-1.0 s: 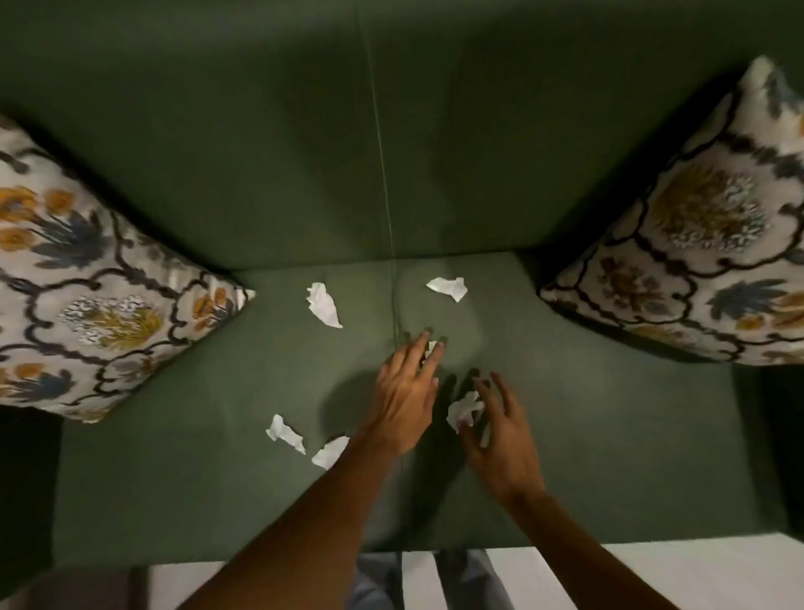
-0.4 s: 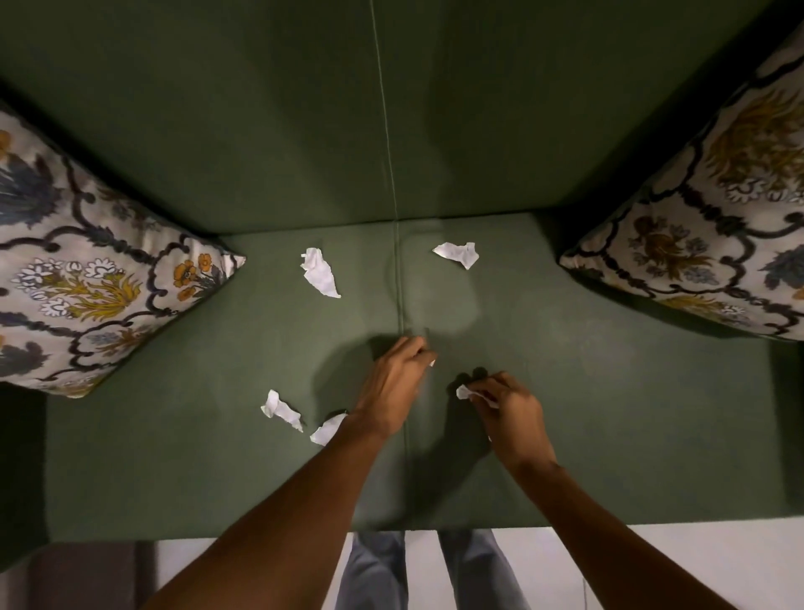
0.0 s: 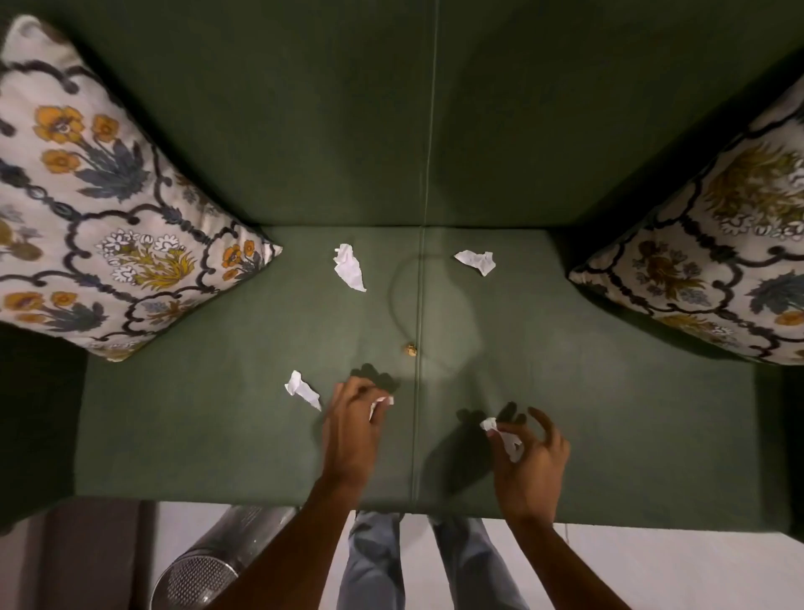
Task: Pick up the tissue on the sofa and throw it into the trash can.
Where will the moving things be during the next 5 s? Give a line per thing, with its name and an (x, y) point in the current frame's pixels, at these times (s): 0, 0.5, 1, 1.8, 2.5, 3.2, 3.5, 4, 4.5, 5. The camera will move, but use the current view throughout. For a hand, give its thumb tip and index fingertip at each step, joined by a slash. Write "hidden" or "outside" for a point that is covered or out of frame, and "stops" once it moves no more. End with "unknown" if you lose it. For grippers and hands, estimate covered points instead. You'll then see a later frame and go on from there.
small white tissue: (383, 402) (376, 434) (232, 572) hidden hidden hidden hidden hidden hidden hidden
crumpled white tissue: (499, 431) (494, 427) (274, 540) hidden hidden hidden hidden hidden hidden hidden
crumpled white tissue: (360, 427) (373, 449) (221, 588) hidden hidden hidden hidden hidden hidden hidden
narrow white tissue: (303, 390) (303, 390) (303, 390) (303, 390) (303, 390) (303, 390) (336, 397) (369, 286) (389, 322) (330, 432)
long white tissue: (349, 268) (349, 268) (349, 268) (349, 268) (349, 268) (349, 268) (349, 268) (348, 262) (374, 322) (312, 440)
crumpled white tissue: (476, 262) (476, 262) (476, 262) (476, 262) (476, 262) (476, 262) (476, 262) (473, 257) (453, 280) (343, 388)
left hand: (383, 402)/(387, 401) (368, 441)/(372, 436) (224, 570)/(218, 565) outside (203, 562)/(194, 540) (322, 422)/(301, 376) (324, 404)/(324, 394) (364, 291)/(370, 286) (375, 320)/(378, 318) (308, 442)/(313, 446)
right hand: (492, 437)/(498, 430) (489, 433)/(495, 429) (267, 542)/(274, 529) outside (258, 541)/(254, 514) (418, 380)/(397, 344) (419, 365)/(412, 362) (462, 272)/(467, 265) (449, 300)/(452, 292) (338, 409)/(338, 397)

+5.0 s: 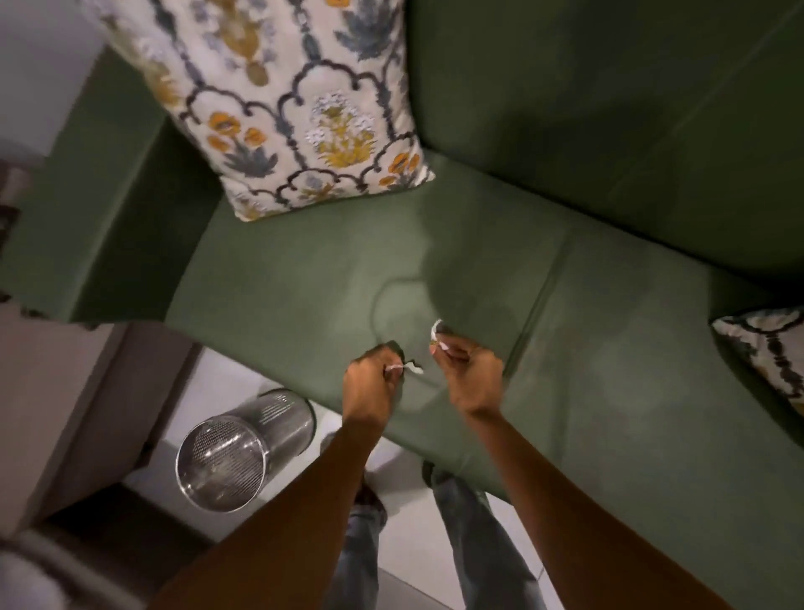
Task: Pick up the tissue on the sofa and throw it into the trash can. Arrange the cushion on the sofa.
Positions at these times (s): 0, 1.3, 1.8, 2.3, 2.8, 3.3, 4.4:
long white tissue: (394, 367) (185, 459) hidden hidden hidden hidden hidden
crumpled white tissue: (437, 333) (219, 453) hidden hidden hidden hidden hidden
floral patterned cushion: (283, 88) (283, 88) (283, 88) (283, 88) (290, 74) (437, 114) (459, 96)
left hand: (393, 367)/(397, 372) (178, 478)/(172, 465) (210, 415)/(182, 398) (275, 251)/(236, 240) (166, 83)/(200, 116) (315, 41)/(337, 73) (802, 286)/(728, 266)
right hand: (432, 349)/(435, 339) (214, 464)/(218, 455) (247, 403)/(268, 379) (349, 248)/(398, 218) (309, 95)/(394, 67) (459, 153)/(537, 156) outside

